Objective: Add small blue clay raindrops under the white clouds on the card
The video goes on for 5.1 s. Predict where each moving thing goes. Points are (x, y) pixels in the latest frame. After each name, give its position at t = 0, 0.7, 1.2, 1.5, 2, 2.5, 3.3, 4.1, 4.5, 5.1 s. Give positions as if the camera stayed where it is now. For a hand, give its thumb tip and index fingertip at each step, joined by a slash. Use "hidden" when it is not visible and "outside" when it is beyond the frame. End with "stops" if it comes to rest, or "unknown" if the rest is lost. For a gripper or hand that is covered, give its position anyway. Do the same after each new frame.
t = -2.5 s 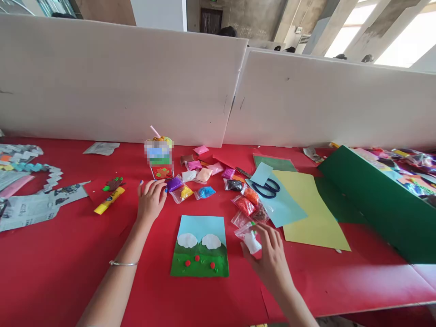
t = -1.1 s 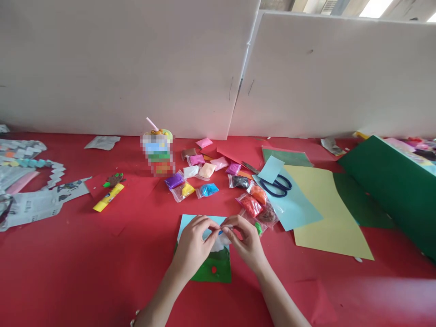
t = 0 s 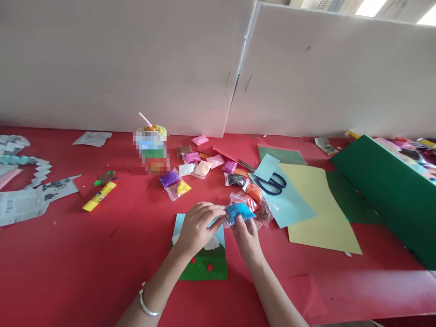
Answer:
bag of blue clay: (238, 213) (220, 214) (224, 211) (229, 211) (225, 216) (224, 216) (227, 211) stops
left hand: (224, 216)/(228, 214) (222, 231)/(217, 234) (220, 221)/(223, 225) (214, 209)/(215, 213) (210, 213)/(218, 213) (213, 214)/(214, 218) (201, 198)/(201, 196) (200, 198)/(199, 195) (200, 196)/(197, 191) (211, 210)/(216, 210)
right hand: (235, 215)/(231, 207) (222, 225)/(224, 236) (227, 221)/(231, 238) (226, 224)/(233, 243) (225, 219)/(224, 208) (226, 219)/(225, 208) (230, 216)/(229, 203) stops

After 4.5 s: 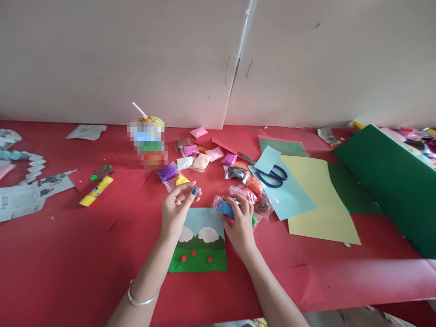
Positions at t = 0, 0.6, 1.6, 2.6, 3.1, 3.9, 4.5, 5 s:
left hand: (198, 190)/(196, 184) (210, 204)/(215, 203) (216, 210)/(219, 211) (221, 209)/(228, 204) (219, 208)/(224, 205) (224, 210)/(226, 210) (218, 207)/(227, 204) (220, 207)/(223, 208)
right hand: (227, 212)/(224, 199) (227, 210)/(226, 198) (225, 213)/(222, 202) (224, 214)/(217, 210) (227, 215)/(219, 207) (227, 209)/(226, 212) (233, 205)/(227, 212) (234, 205)/(229, 211)

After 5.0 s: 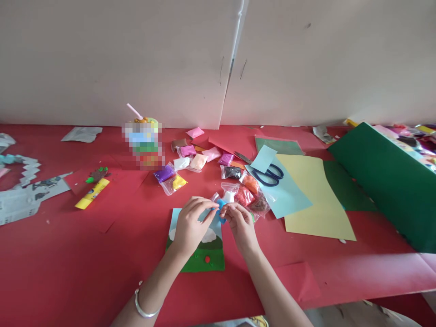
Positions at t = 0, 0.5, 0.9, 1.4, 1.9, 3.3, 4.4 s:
small blue clay piece: hidden hidden hidden hidden (222, 211) (215, 223) (171, 268)
left hand: (216, 207)/(219, 208) (211, 206)/(220, 198) (219, 210)/(226, 204) (222, 212)/(228, 206) (221, 211)/(222, 210) (211, 225)/(215, 223) (166, 267)/(175, 263)
right hand: (230, 205)/(225, 211) (228, 205)/(224, 212) (223, 209)/(215, 210) (222, 211)/(216, 216) (222, 211)/(219, 219) (217, 220)/(216, 224) (184, 288)/(178, 288)

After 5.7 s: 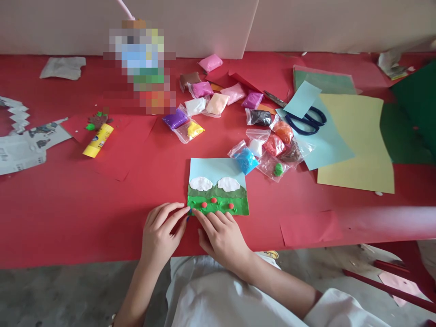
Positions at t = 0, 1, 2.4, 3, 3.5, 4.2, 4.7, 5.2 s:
left hand: (182, 217)/(190, 208) (182, 221)/(192, 211) (183, 223)/(193, 208) (182, 221)/(192, 208) (185, 211)/(190, 210) (182, 215)/(189, 208) (179, 212)/(186, 204) (220, 159)/(228, 157)
right hand: (202, 227)/(194, 210) (205, 229)/(196, 213) (205, 228)/(196, 214) (205, 229)/(196, 214) (190, 138)/(172, 115) (178, 123)/(171, 104) (231, 160)/(236, 140) (232, 162)/(231, 149)

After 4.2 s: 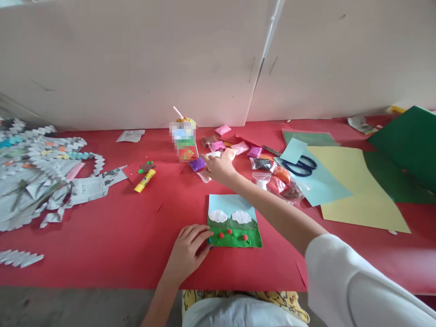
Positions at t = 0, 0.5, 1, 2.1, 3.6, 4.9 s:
bag of blue clay: (258, 194) (258, 196) (262, 196) (263, 191) (260, 184) (263, 186)
left hand: (207, 241)/(213, 235) (205, 237)/(210, 230) (237, 193)/(243, 192) (242, 191)/(243, 190) (265, 197)/(269, 195) (247, 187)/(251, 185)
right hand: (206, 168)/(202, 155) (245, 195)/(248, 179) (246, 196)/(245, 186) (251, 197)/(248, 188) (286, 176)/(257, 165) (260, 186)/(257, 171)

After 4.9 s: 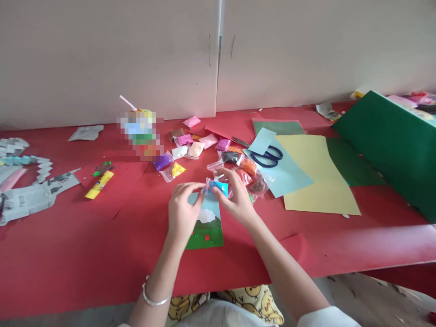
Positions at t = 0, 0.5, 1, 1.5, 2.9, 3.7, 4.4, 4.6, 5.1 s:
bag of blue clay: (217, 188) (215, 187) (210, 189) (209, 189) (217, 183) stops
left hand: (202, 190)/(207, 186) (201, 187)/(204, 184) (206, 190)/(204, 187) (200, 187)/(199, 188) (247, 226)/(249, 200) (240, 218)/(247, 198) (240, 215)/(244, 196) (240, 217)/(244, 198) (242, 220)/(245, 196)
right hand: (212, 188)/(214, 171) (215, 191)/(209, 180) (211, 193)/(204, 183) (212, 192)/(203, 183) (257, 169)/(236, 160) (257, 168)/(237, 161) (261, 169)/(242, 161) (262, 170)/(244, 161) (264, 171)/(246, 161)

